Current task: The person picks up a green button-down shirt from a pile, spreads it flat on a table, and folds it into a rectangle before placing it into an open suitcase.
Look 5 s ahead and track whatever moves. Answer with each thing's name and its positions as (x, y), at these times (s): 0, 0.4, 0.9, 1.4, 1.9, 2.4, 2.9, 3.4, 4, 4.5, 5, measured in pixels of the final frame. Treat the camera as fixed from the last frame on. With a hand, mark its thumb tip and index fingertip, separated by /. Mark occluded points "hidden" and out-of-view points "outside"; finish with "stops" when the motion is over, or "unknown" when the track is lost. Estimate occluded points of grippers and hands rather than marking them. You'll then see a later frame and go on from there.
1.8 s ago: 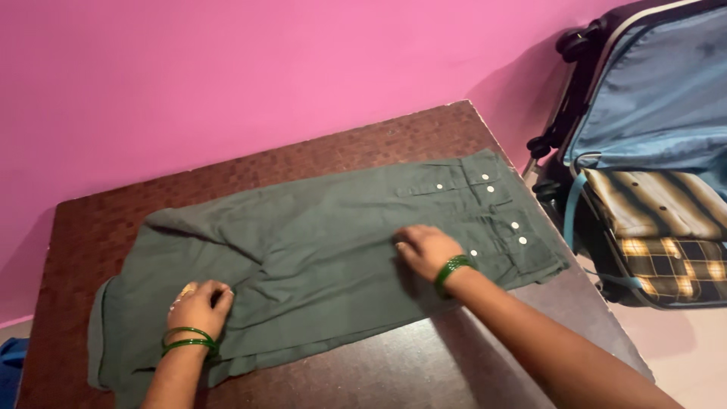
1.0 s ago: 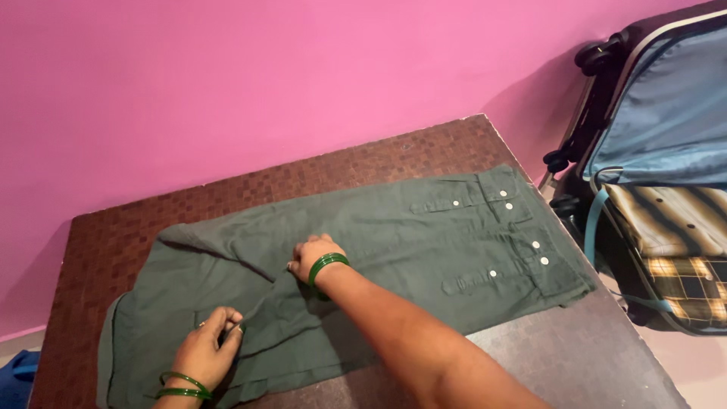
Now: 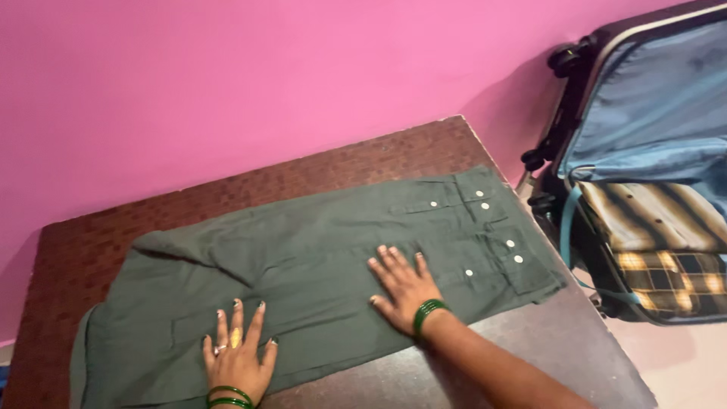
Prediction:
green button-down shirt: (320, 286) (320, 286) (320, 286) (320, 286) (320, 286) (328, 282) (327, 279) (313, 288) (298, 295) (292, 297) (289, 295)
left hand: (273, 344)/(261, 302) (313, 318)/(288, 282) (378, 315)/(368, 273) (374, 340)/(365, 295) (392, 322)/(376, 278) (471, 292)/(462, 253) (472, 289)/(461, 252) (395, 218)/(402, 218) (359, 265)/(344, 246) (353, 282)/(346, 236) (351, 270)/(340, 246)
right hand: (373, 300)/(373, 259) (436, 284)/(439, 247) (481, 278)/(484, 245) (489, 300)/(486, 261) (495, 273)/(518, 236) (502, 262)/(526, 242) (496, 276)/(520, 247) (458, 258)/(456, 217) (396, 297)/(388, 270) (397, 289)/(388, 274) (381, 247)/(383, 225)

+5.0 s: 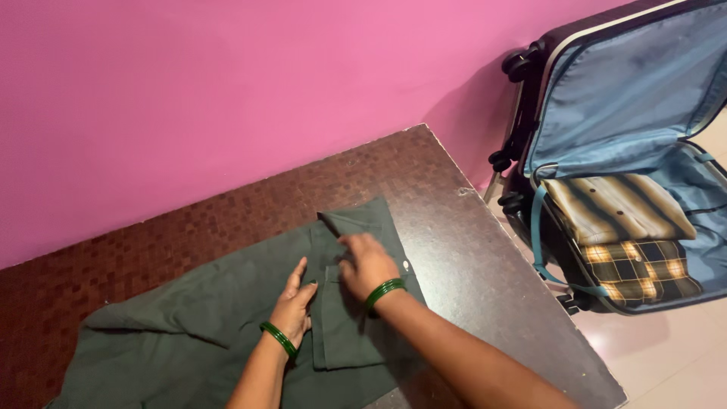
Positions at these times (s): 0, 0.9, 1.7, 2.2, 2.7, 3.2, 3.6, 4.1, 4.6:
left hand: (315, 288)/(305, 262) (327, 290)/(316, 261) (351, 314)/(334, 266) (342, 237)/(308, 237) (334, 232)/(327, 226) (344, 249)/(341, 219) (389, 265)/(396, 236) (393, 263)/(392, 230) (373, 285)/(367, 269)
right hand: (344, 263)/(345, 240) (373, 298)/(373, 253) (383, 355)/(363, 299) (387, 378)/(364, 333) (390, 381)/(363, 351) (364, 385)/(351, 346) (377, 339)/(382, 291) (380, 336)/(397, 285) (383, 330)/(390, 289)

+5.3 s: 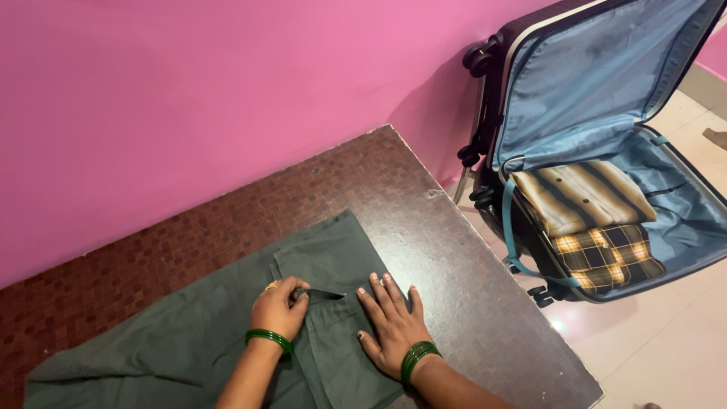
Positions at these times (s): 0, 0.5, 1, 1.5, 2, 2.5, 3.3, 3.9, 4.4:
green button-down shirt: (233, 341) (237, 340) (240, 334) (238, 332) (238, 332) (239, 334) (308, 312) (277, 334) (276, 336)
left hand: (306, 296)/(305, 287) (304, 300)/(307, 291) (298, 312)/(312, 302) (327, 278)/(324, 246) (334, 276)/(324, 243) (330, 275)/(320, 242) (349, 248)/(341, 228) (280, 276)/(285, 256) (297, 298)/(266, 261)
right hand: (362, 335)/(362, 290) (330, 329)/(310, 307) (320, 309)/(316, 296) (317, 363)/(313, 319) (354, 316)/(344, 299) (378, 285)/(396, 270) (432, 253)/(430, 227) (280, 352)/(277, 313) (336, 312)/(341, 269)

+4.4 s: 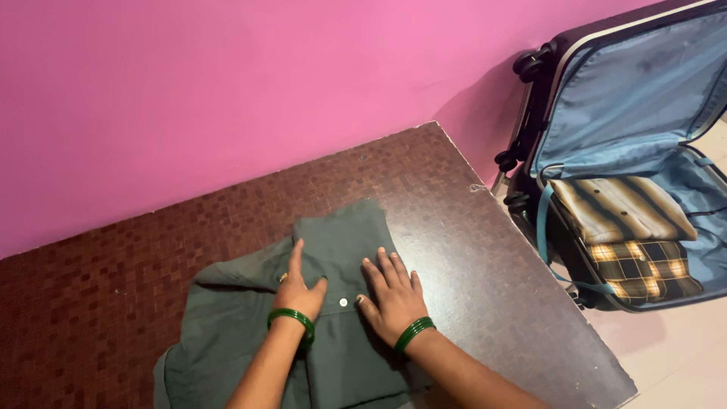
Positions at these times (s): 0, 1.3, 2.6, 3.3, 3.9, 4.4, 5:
green button-down shirt: (298, 316) (300, 324) (293, 322) (354, 324) (307, 329) (300, 333) (343, 349)
left hand: (321, 282)/(294, 243) (314, 313)/(314, 278) (349, 305)/(332, 269) (336, 271)/(346, 247) (261, 304)/(258, 294) (292, 331)/(253, 303) (338, 343)/(345, 300)
right hand: (361, 298)/(369, 257) (350, 383)/(321, 355) (382, 282)/(406, 249) (396, 278)/(413, 226) (267, 386)/(272, 336) (306, 358)/(302, 310) (351, 365)/(375, 353)

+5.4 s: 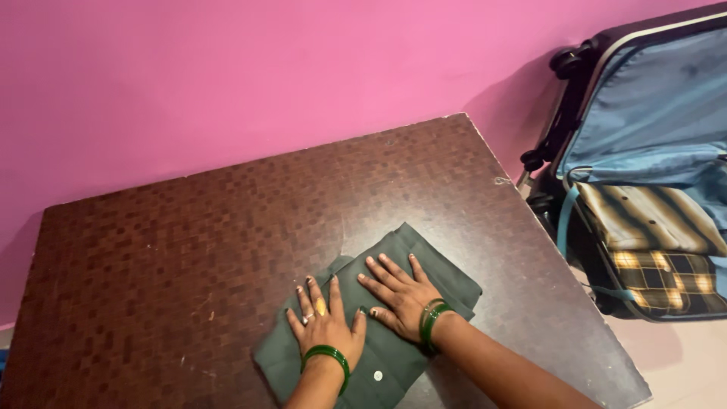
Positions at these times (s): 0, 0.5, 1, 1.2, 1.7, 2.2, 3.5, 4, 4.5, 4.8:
green button-down shirt: (366, 327) (364, 329) (374, 342) (370, 306) (350, 319) (365, 322) (374, 314) (370, 298) (359, 285) (359, 285)
left hand: (361, 313)/(329, 276) (346, 318)/(308, 277) (331, 329)/(327, 300) (320, 288)/(321, 258) (258, 318)/(284, 288) (353, 326)/(309, 298) (303, 307)/(312, 295) (281, 311)/(268, 312) (263, 294)/(251, 294) (280, 283)/(258, 261)
right hand: (373, 311)/(363, 273) (369, 298)/(346, 252) (389, 301)/(369, 276) (408, 262)/(396, 245) (365, 391)/(363, 364) (388, 320)/(385, 295) (432, 260)/(429, 243) (426, 239)/(421, 229) (404, 231)/(403, 216) (406, 232)/(399, 216)

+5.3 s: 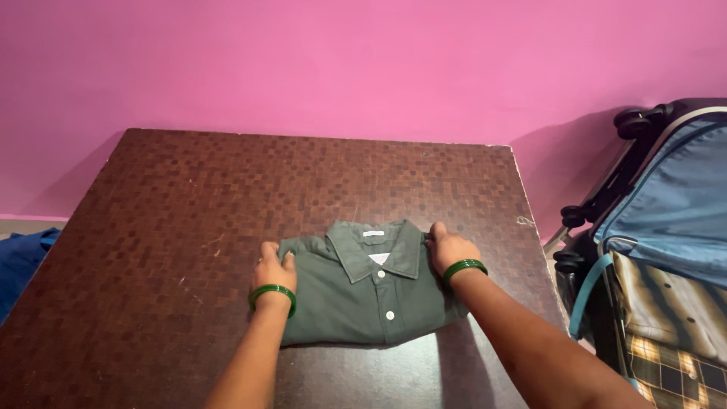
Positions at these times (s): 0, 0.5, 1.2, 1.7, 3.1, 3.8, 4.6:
green button-down shirt: (368, 286) (363, 292) (363, 292) (363, 292) (386, 292) (400, 275) (436, 281)
left hand: (290, 255)/(274, 248) (373, 297)/(369, 261) (371, 298)/(368, 264) (350, 294)/(342, 260) (333, 277)/(314, 257) (329, 255)/(318, 232) (373, 248)/(366, 223)
right hand: (428, 239)/(436, 235) (385, 295)/(382, 259) (386, 295)/(385, 261) (407, 291)/(415, 255) (448, 288)/(453, 267) (482, 269)/(481, 249) (536, 284)/(537, 264)

